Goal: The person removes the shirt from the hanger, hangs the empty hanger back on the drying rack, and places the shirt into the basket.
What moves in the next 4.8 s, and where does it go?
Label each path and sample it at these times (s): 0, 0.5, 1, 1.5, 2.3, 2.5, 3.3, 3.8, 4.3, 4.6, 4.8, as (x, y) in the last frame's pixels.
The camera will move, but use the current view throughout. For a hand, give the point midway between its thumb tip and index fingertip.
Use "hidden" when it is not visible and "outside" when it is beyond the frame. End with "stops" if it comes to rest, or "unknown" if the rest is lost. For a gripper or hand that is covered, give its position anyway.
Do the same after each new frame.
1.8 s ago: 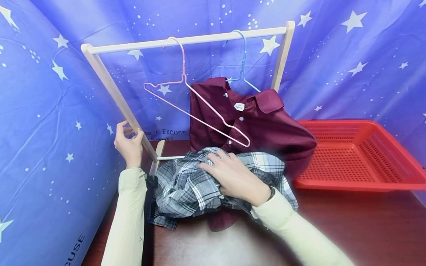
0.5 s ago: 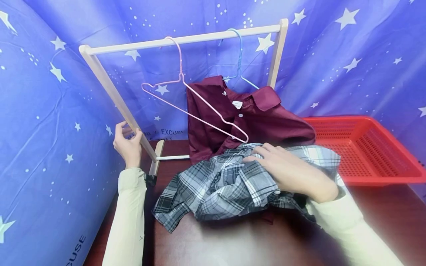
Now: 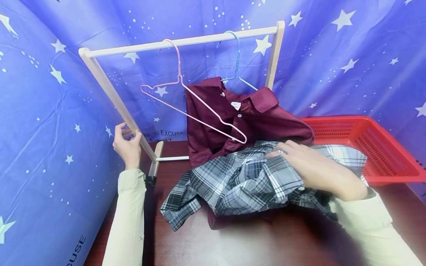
gray plaid shirt: (263, 181) (289, 175) (320, 157) (335, 132) (324, 136) (321, 139) (317, 146) (321, 148) stops
right hand: (286, 164) (313, 161) (347, 148) (365, 114) (342, 125) (335, 129) (317, 140) (323, 137) (310, 155) (284, 167) (269, 174)

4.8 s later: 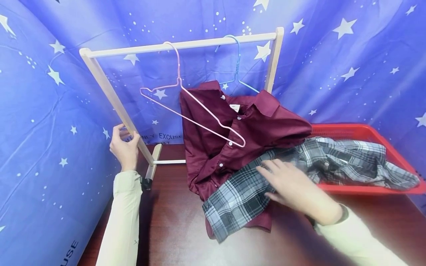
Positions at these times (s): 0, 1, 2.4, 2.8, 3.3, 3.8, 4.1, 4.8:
gray plaid shirt: (328, 159) (322, 159) (332, 161) (342, 159) (335, 157) (343, 155) (334, 160) (333, 157)
right hand: (267, 180) (231, 206) (259, 174) (291, 156) (344, 131) (358, 125) (338, 152) (330, 166)

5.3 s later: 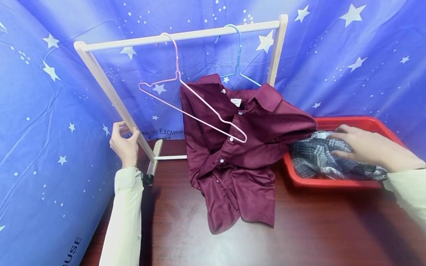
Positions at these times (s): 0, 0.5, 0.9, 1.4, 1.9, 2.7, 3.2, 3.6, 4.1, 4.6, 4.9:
maroon button-up shirt: (235, 149) (235, 149) (235, 149) (234, 149) (234, 148) (236, 153) (235, 163) (236, 176) stops
blue wire hanger: (238, 72) (238, 72) (238, 72) (237, 73) (237, 72) (247, 75) (240, 99) (224, 131) (204, 167) (204, 180) (204, 176)
left hand: (135, 126) (135, 126) (135, 125) (135, 125) (135, 125) (135, 125) (135, 126) (135, 126) (135, 127) (135, 127) (135, 137)
right hand: (336, 146) (324, 105) (295, 96) (273, 100) (278, 97) (290, 105) (277, 126) (261, 152) (246, 182) (244, 195) (244, 193)

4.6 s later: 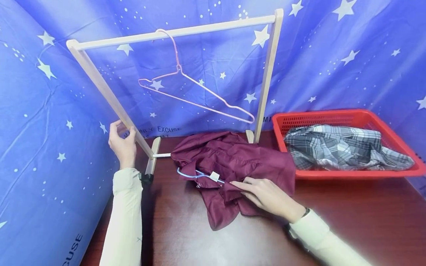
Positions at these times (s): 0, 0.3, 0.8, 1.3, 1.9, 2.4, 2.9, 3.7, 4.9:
blue wire hanger: (203, 175) (203, 171) (203, 171) (203, 180) (204, 174) (203, 174) (197, 165) (197, 158) (188, 151)
left hand: (132, 124) (133, 134) (190, 166) (204, 183) (209, 174) (210, 173) (201, 168) (201, 158) (193, 150)
right hand: (243, 188) (242, 187) (243, 186) (243, 189) (240, 185) (231, 183) (238, 182) (243, 194) (246, 203)

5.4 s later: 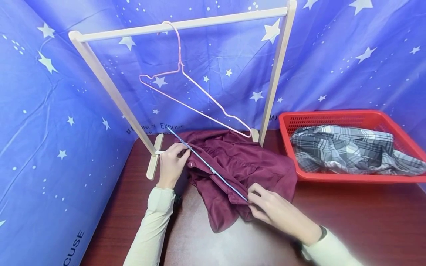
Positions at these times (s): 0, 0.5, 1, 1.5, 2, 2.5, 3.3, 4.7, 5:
blue wire hanger: (190, 148) (190, 148) (191, 148) (195, 150) (198, 149) (201, 148) (213, 151) (243, 151) (247, 153)
right hand: (256, 207) (254, 201) (247, 191) (234, 176) (238, 174) (244, 172) (261, 175) (296, 175) (301, 177)

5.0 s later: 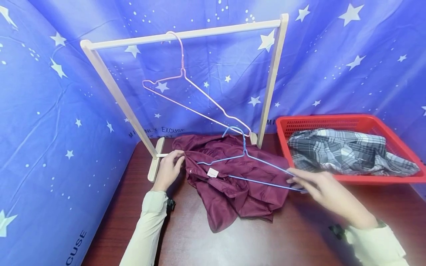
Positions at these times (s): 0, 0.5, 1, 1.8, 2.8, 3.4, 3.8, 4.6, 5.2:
blue wire hanger: (245, 154) (249, 156) (262, 154) (290, 144) (284, 142) (284, 121) (284, 98) (275, 67) (259, 64)
left hand: (189, 155) (189, 155) (189, 155) (187, 155) (140, 120) (143, 121) stops
right hand: (297, 176) (306, 178) (323, 177) (355, 171) (344, 173) (341, 156) (339, 136) (323, 106) (302, 100)

